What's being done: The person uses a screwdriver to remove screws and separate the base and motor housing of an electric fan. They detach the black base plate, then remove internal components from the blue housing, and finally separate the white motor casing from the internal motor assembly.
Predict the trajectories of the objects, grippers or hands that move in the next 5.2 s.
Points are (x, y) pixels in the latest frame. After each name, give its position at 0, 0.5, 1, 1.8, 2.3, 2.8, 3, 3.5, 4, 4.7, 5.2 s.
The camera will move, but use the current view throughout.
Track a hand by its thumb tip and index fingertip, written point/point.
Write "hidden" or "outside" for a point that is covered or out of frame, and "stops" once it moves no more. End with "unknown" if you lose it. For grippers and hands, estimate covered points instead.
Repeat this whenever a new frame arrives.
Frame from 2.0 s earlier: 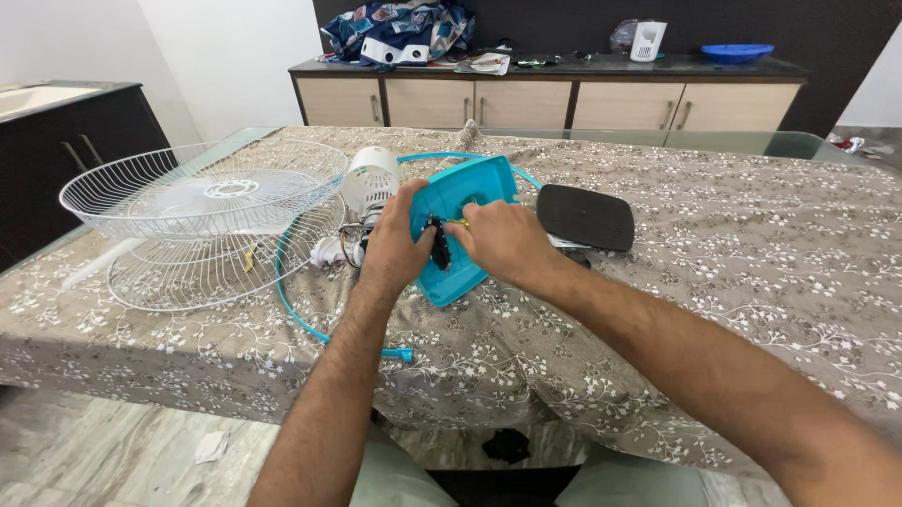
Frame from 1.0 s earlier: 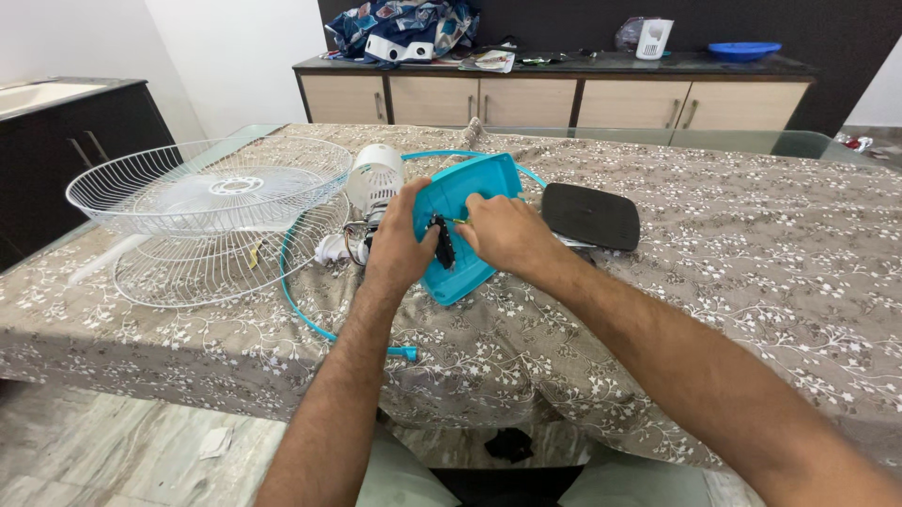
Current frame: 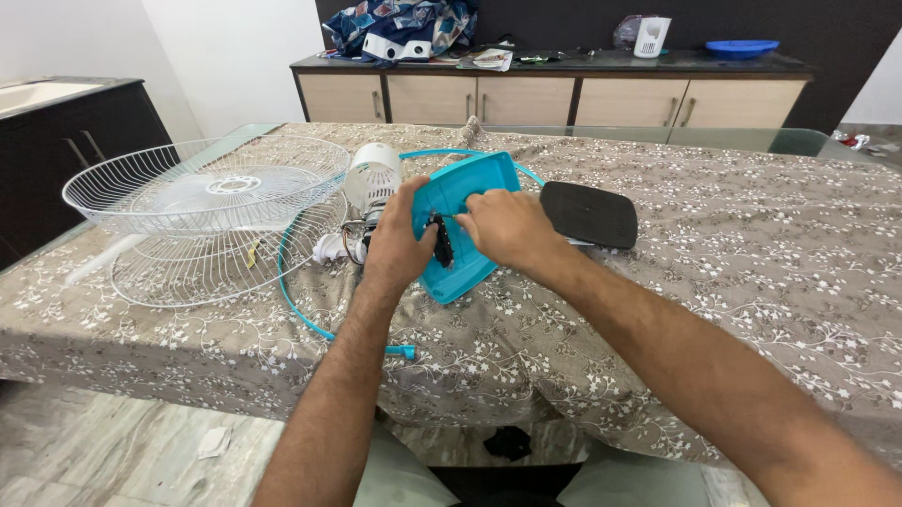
blue plastic fan base housing: (462, 224) (463, 225) (468, 225) (468, 225) (469, 225) (463, 227) (465, 225) (449, 231) (441, 226) stops
yellow-handled screwdriver: (458, 215) (473, 218) (440, 204) (438, 211) (439, 209) (499, 194) (575, 192) (568, 214) (503, 244) (488, 259) (487, 259)
black switch block with white buttons: (441, 241) (442, 241) (445, 250) (445, 251) (445, 251) (445, 243) (442, 243) (416, 241) hidden hidden hidden
left hand: (435, 229)/(423, 176) (434, 230)/(421, 179) (434, 231)/(407, 183) (436, 229)/(409, 183) (438, 230)/(410, 184) (437, 229)/(409, 185) (434, 231)/(405, 188) (409, 227)/(386, 178) (458, 247)/(461, 212) (448, 241)/(463, 211) (445, 239)/(466, 211)
right hand: (457, 221)/(477, 220) (467, 225)/(482, 216) (431, 214)/(452, 213) (436, 218)/(450, 212) (433, 217)/(447, 211) (492, 196)/(497, 190) (559, 194)/(565, 189) (557, 206)/(547, 203) (500, 252)/(497, 248) (492, 263)/(490, 258) (492, 261)/(490, 258)

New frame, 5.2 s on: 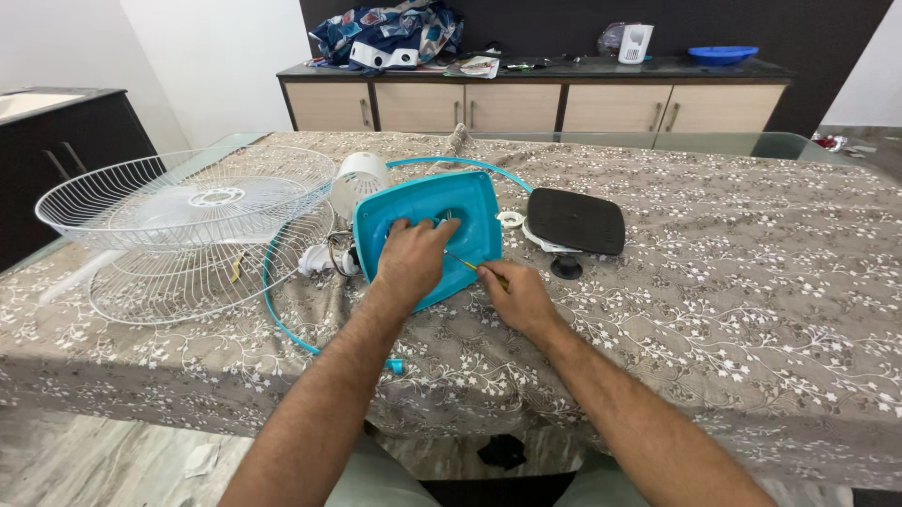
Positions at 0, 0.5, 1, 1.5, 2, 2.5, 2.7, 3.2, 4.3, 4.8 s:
yellow-handled screwdriver: (476, 269) (470, 271) (462, 263) (464, 265) (463, 262) (456, 260) stops
left hand: (434, 250)/(454, 221) (449, 230)/(426, 172) (436, 226)/(423, 175) (442, 233)/(424, 174) stops
right hand: (481, 271)/(479, 268) (474, 270)/(475, 290) (466, 275)/(480, 276) (468, 260)/(480, 284) (464, 261)/(479, 291) (467, 273)/(471, 272) (463, 261)/(481, 282) (470, 283)/(472, 275) (459, 262)/(452, 273) (458, 258)/(466, 268)

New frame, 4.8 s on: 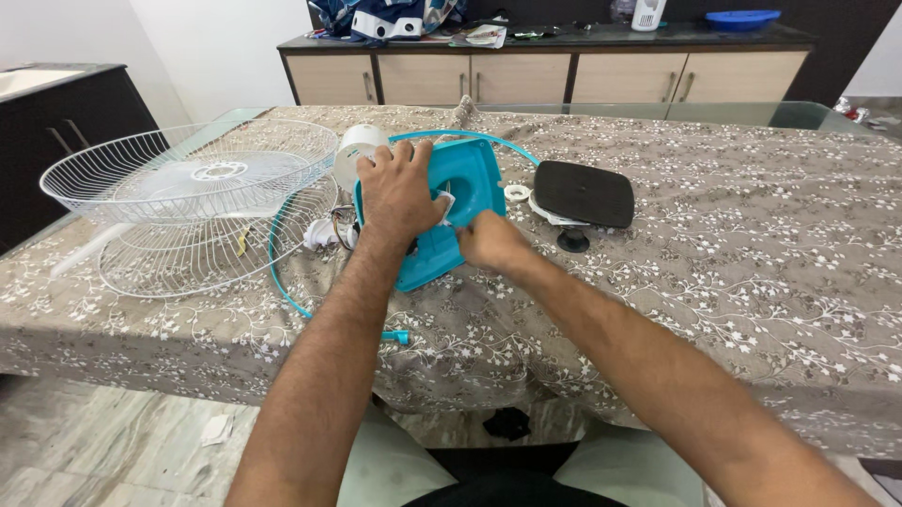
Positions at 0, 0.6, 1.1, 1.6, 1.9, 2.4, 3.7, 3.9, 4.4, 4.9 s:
yellow-handled screwdriver: (461, 230) (453, 229) (468, 228) (473, 243) (469, 235) (468, 232) (465, 230) (462, 229) (493, 234) (501, 230)
white cylindrical capacitor with wires: (444, 204) (441, 203) (441, 202) (442, 201) (435, 205) (435, 205) (435, 205) (435, 205) (435, 205) (469, 283)
left hand: (444, 204)/(424, 143) (440, 207)/(419, 142) (454, 237)/(461, 225) (455, 236)/(463, 228) (434, 150)/(406, 100) (417, 184)/(398, 150) (417, 186)/(396, 152) (416, 186)/(396, 152) (457, 232)/(448, 224) (477, 291)/(464, 272)
right hand: (460, 232)/(468, 243) (471, 252)/(472, 252) (469, 231)/(482, 198) (477, 235)/(467, 265) (473, 235)/(474, 260) (467, 236)/(486, 242) (459, 236)/(478, 231) (461, 236)/(481, 239) (484, 238)/(497, 241) (497, 232)/(498, 241)

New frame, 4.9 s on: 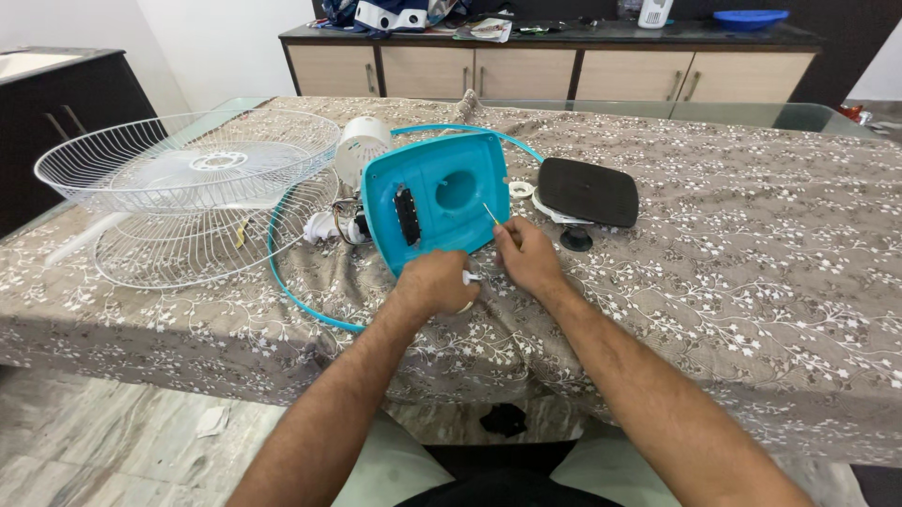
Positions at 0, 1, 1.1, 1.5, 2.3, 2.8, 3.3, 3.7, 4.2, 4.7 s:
yellow-handled screwdriver: (502, 227) (491, 236) (485, 239) (502, 220) (455, 217) (438, 227) (463, 234) (431, 241) (438, 246) (558, 184)
black switch block with white buttons: (407, 214) (401, 210) (401, 212) (404, 218) (404, 218) (393, 223) (419, 233) (427, 294) (436, 291) (542, 217)
white cylindrical capacitor with wires: (468, 280) (518, 240) stops
left hand: (476, 289)/(463, 270) (425, 226)/(377, 196) (422, 225)/(378, 198) (377, 188)/(351, 169) (393, 243)/(379, 216) (393, 244)/(380, 222) (402, 241)/(369, 205) (417, 244)/(373, 206) stops
right hand: (497, 229)/(498, 238) (490, 237)/(493, 242) (485, 243)/(488, 246) (501, 227)/(496, 224) (462, 196)/(457, 212) (432, 213)/(438, 222) (466, 230)/(459, 223) (433, 274)/(429, 270) (426, 304)/(435, 273) (536, 221)/(545, 213)

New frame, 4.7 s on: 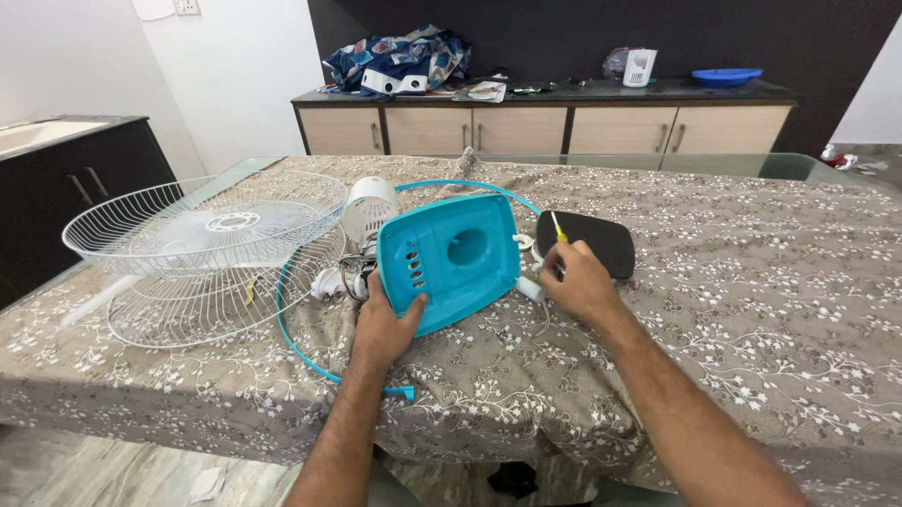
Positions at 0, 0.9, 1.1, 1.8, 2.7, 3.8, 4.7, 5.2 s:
blue plastic fan base housing: (447, 262) (426, 200) (442, 194) (476, 226) (474, 227) (478, 224) (479, 246) (475, 248)
yellow-handled screwdriver: (561, 237) (589, 251) (588, 248) (580, 241) (562, 236) (521, 249) (462, 208) (462, 203)
black switch block with white buttons: (547, 269) (554, 283) (556, 281) (548, 287) stops
left hand: (422, 298)/(383, 266) (407, 241)/(403, 246) (437, 234)/(424, 236) (461, 275)/(438, 272) (509, 337)/(508, 332) (446, 233)/(424, 218) (441, 268)/(417, 217) (442, 270)/(415, 217)
right hand: (541, 273)/(550, 264) (571, 264)/(576, 264) (571, 263)/(575, 262) (576, 254)/(574, 232) (563, 260)/(555, 237) (504, 286)/(506, 280) (438, 241)/(442, 235) (436, 235)/(441, 228)

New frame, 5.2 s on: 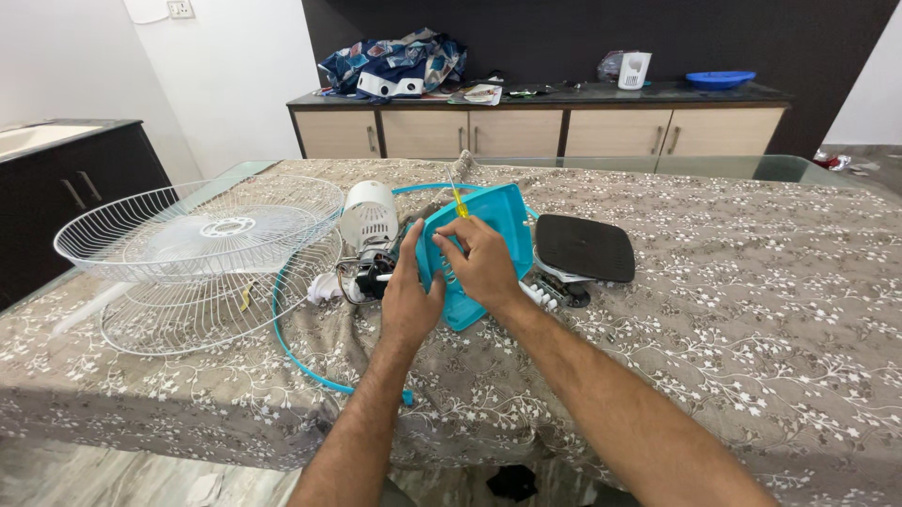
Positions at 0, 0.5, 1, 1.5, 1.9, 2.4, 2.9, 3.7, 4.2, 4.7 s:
blue plastic fan base housing: (475, 253) (475, 254) (475, 256) (478, 257) (475, 256) (476, 258) (482, 263) (481, 260) (481, 264) (477, 272)
yellow-handled screwdriver: (462, 208) (461, 210) (460, 213) (450, 208) (452, 215) (452, 216) (449, 225) (441, 227) (447, 228) (496, 265)
left hand: (441, 277)/(414, 223) (441, 278)/(415, 222) (441, 277)/(416, 222) (441, 280)/(417, 223) (439, 282)/(415, 226) (438, 281)/(418, 224) (437, 278)/(416, 234) (438, 282)/(414, 242) (441, 278)/(414, 240) (436, 262)/(421, 237)
right hand: (436, 241)/(441, 234) (434, 240)/(439, 234) (439, 246)/(443, 241) (433, 240)/(440, 238) (434, 235)/(446, 242) (429, 231)/(447, 251) (426, 245)/(445, 259) (427, 257)/(437, 260) (428, 259)/(443, 261) (488, 270)/(488, 256)

